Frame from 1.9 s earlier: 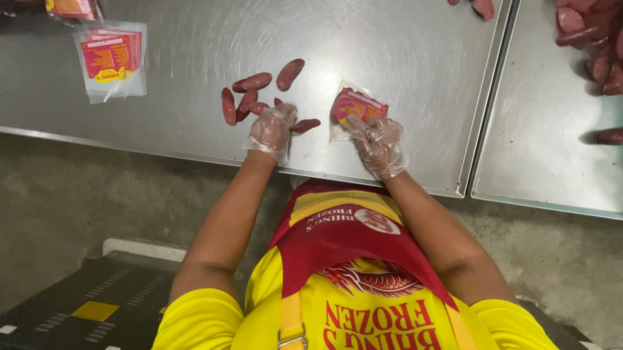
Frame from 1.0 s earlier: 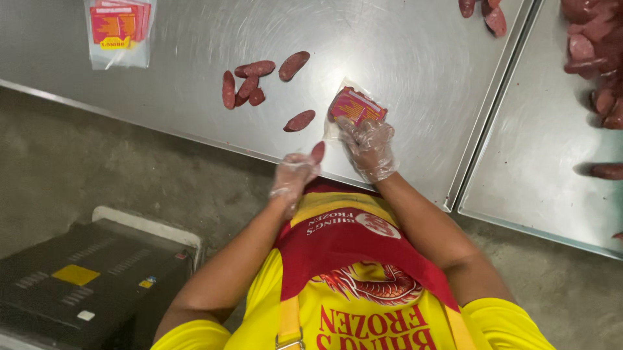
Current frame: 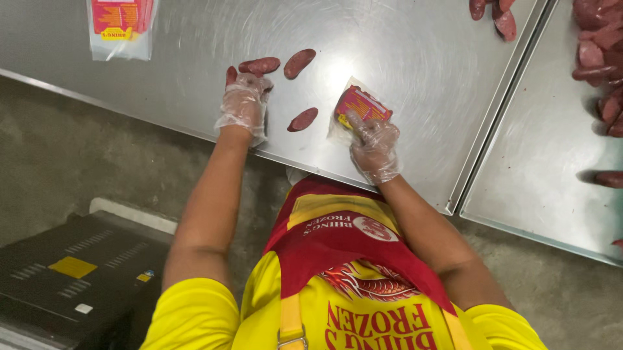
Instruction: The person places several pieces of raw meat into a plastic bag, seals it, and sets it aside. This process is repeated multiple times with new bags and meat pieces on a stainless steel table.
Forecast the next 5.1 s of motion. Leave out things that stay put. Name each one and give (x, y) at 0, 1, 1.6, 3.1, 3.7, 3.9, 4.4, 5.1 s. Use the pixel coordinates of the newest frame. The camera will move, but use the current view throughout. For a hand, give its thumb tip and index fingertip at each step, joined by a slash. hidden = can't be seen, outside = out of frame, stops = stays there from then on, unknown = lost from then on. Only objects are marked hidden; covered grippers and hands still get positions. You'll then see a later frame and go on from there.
printed plastic bag with meat: (360, 110) (366, 115) stops
oval red meat slice: (303, 120) (307, 119) (340, 153) hidden hidden hidden hidden hidden
oval red meat slice: (263, 91) (263, 91) (263, 91) (263, 91) (260, 92) (279, 112) (315, 144) hidden
oval red meat slice: (260, 66) (260, 66) (260, 66) (260, 66) (260, 66) (269, 90) (275, 89) (275, 89)
left hand: (263, 86)/(268, 77) (326, 136)/(328, 131) (340, 162)/(338, 157) (354, 159)/(359, 147) (253, 102)/(250, 91) (271, 111)/(276, 97) (311, 152)/(309, 150) (347, 144)/(352, 138)
right hand: (357, 138)/(349, 114) (365, 149)/(369, 134) (357, 144)/(354, 129) (363, 152)/(363, 134) (354, 153)/(366, 128) (350, 142)/(354, 126) (354, 147)/(347, 130) (350, 152)/(340, 134)

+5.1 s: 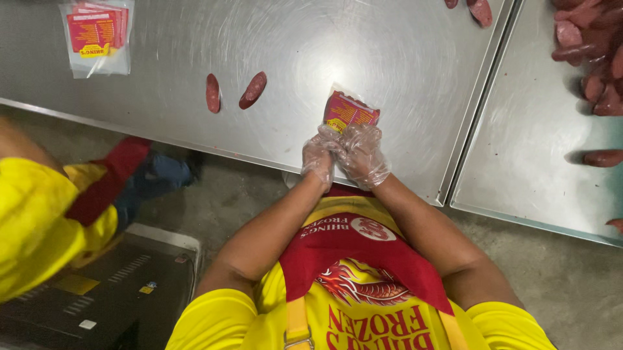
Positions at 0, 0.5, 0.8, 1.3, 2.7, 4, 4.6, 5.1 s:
printed plastic bag with meat: (349, 114) (350, 116) (351, 120) (348, 120) (353, 126) (376, 121) (374, 130) (385, 87)
oval red meat slice: (253, 90) (253, 90) (263, 99) (333, 154) hidden hidden hidden hidden
left hand: (331, 141)/(336, 133) (303, 122)/(305, 120) (269, 102)/(256, 100) (330, 168)/(330, 158) (345, 157)/(346, 151) (345, 132)/(359, 113) (355, 122)/(365, 111) (396, 83)/(390, 93)
right hand: (334, 147)/(322, 130) (336, 150)/(331, 129) (350, 151)/(351, 126) (343, 153)/(340, 138) (350, 158)/(351, 141) (374, 153)/(372, 142) (390, 145)/(391, 137) (427, 84)/(435, 68)

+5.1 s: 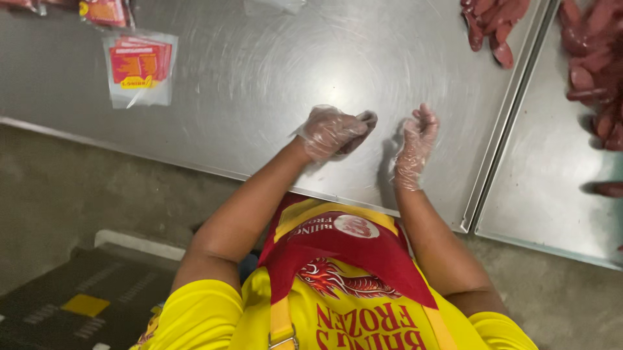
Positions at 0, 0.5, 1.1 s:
printed plastic bag with meat: (357, 131) (344, 132) (311, 137)
left hand: (366, 127)/(362, 136) (322, 127)/(310, 96) (305, 114)/(311, 118)
right hand: (401, 126)/(409, 110) (355, 112)/(328, 114) (318, 122)/(318, 118)

